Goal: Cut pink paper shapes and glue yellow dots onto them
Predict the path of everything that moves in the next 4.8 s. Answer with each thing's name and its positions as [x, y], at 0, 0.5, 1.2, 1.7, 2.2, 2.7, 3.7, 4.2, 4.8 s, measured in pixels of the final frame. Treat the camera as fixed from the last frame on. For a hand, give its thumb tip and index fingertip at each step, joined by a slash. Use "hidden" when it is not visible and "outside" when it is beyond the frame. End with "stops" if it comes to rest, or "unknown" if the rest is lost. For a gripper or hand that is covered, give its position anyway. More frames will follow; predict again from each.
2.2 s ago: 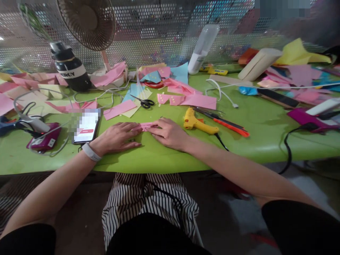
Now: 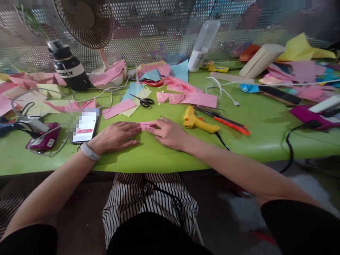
folded pink paper strip: [147, 125] [146, 126] [142, 127] [139, 127] [141, 127] [141, 126] [141, 126] [135, 127] [138, 127]
left hand: [137, 143]/[143, 131] [137, 143]/[142, 131] [132, 144]/[136, 133] [132, 145]/[136, 134] [132, 146]/[136, 134] [131, 146]/[136, 132] [146, 131]/[135, 136] [134, 133]/[122, 140] [131, 111]/[123, 120]
right hand: [153, 134]/[145, 131] [151, 136]/[143, 131] [152, 135]/[144, 131] [137, 132]/[148, 135] [142, 132]/[150, 136] [143, 131]/[151, 133] [143, 131]/[150, 135] [141, 132]/[150, 135] [150, 121]/[149, 122]

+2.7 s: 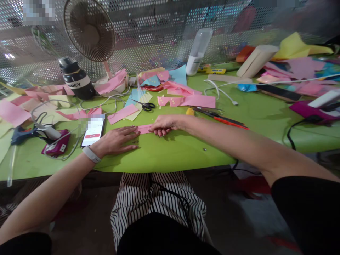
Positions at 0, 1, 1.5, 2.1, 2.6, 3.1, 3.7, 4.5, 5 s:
folded pink paper strip: [144, 129] [145, 129] [140, 130] [142, 130] [145, 101] [142, 112] [135, 113] [138, 112] [137, 110]
left hand: [137, 148]/[141, 134] [150, 134]/[139, 139] [139, 136]/[127, 142] [135, 115]/[128, 124] [129, 99]/[131, 112] [145, 108]/[145, 112] [140, 110]/[138, 110] [144, 119]/[141, 115] [145, 118]/[142, 117]
right hand: [147, 133]/[155, 135] [147, 133]/[154, 137] [145, 134]/[154, 137] [153, 124]/[152, 125] [158, 106]/[155, 108] [147, 116]/[152, 121] [149, 120]/[154, 124] [150, 127]/[144, 127] [149, 128]/[145, 128]

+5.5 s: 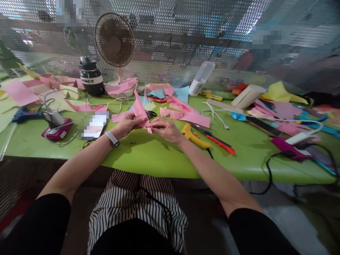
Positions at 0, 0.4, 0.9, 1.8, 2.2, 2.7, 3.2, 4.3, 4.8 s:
right hand: [148, 130]/[146, 128] [150, 129]/[147, 126] [150, 129]/[146, 126] [148, 126]/[149, 126] [148, 123]/[153, 126] [148, 122]/[154, 125] [149, 124]/[154, 126] [150, 122]/[151, 124] [149, 124]/[151, 125]

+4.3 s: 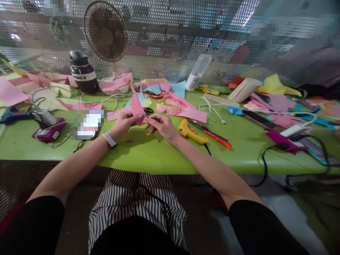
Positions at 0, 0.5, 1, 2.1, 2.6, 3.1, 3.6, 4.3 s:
folded pink paper strip: [138, 107] [137, 109] [136, 106] [142, 115] [140, 109] [139, 109] [139, 110] [138, 107]
left hand: [145, 116]/[144, 116] [144, 116]/[143, 117] [144, 114]/[143, 116] [148, 124]/[146, 125] [146, 119]/[145, 117] [146, 118]/[145, 117] [145, 118]/[145, 117] [145, 114]/[144, 115]
right hand: [145, 119]/[147, 121] [144, 121]/[147, 123] [145, 118]/[145, 121] [147, 132]/[145, 133] [148, 124]/[143, 128] [144, 126]/[143, 129] [144, 126]/[144, 129] [146, 120]/[144, 125]

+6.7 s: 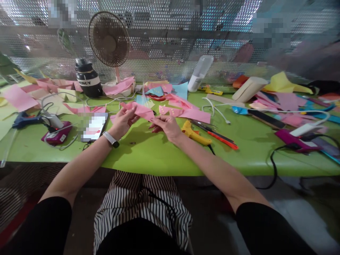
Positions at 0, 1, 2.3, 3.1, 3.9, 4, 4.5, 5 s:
folded pink paper strip: [140, 111] [146, 113] stops
left hand: [138, 108]/[134, 109] [146, 120]/[145, 114] [147, 120]/[145, 117] [148, 122]/[147, 118] [148, 121]/[148, 118] [149, 121]/[148, 119] stops
right hand: [150, 119]/[151, 122] [150, 126]/[143, 125] [149, 124]/[148, 123] [147, 125]/[149, 125] stops

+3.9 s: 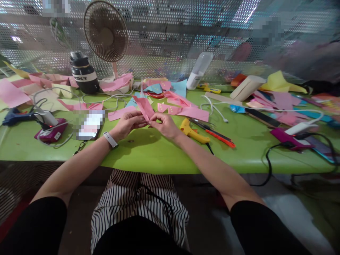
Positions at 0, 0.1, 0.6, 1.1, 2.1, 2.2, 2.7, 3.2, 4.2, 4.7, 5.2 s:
folded pink paper strip: [145, 108] [145, 108] [145, 108] [145, 109] [144, 107] [144, 107] [144, 108] [143, 108] [148, 117] [146, 116] [146, 106]
left hand: [146, 119]/[147, 116] [147, 119]/[146, 117] [148, 119]/[146, 119] [147, 119]/[145, 119] [146, 116]/[147, 116] [146, 116]/[146, 116] [145, 116]/[144, 115] [144, 117]/[143, 116] [141, 114]/[142, 107] [140, 110]/[138, 112] [139, 114]/[137, 100]
right hand: [146, 122]/[150, 124] [146, 122]/[150, 124] [145, 122]/[149, 125] [145, 123]/[148, 125] [144, 118]/[146, 122] [145, 118]/[146, 122] [145, 117]/[146, 124] [143, 122]/[146, 126] [153, 112]/[153, 110] [150, 114]/[152, 110] [156, 108]/[156, 105]

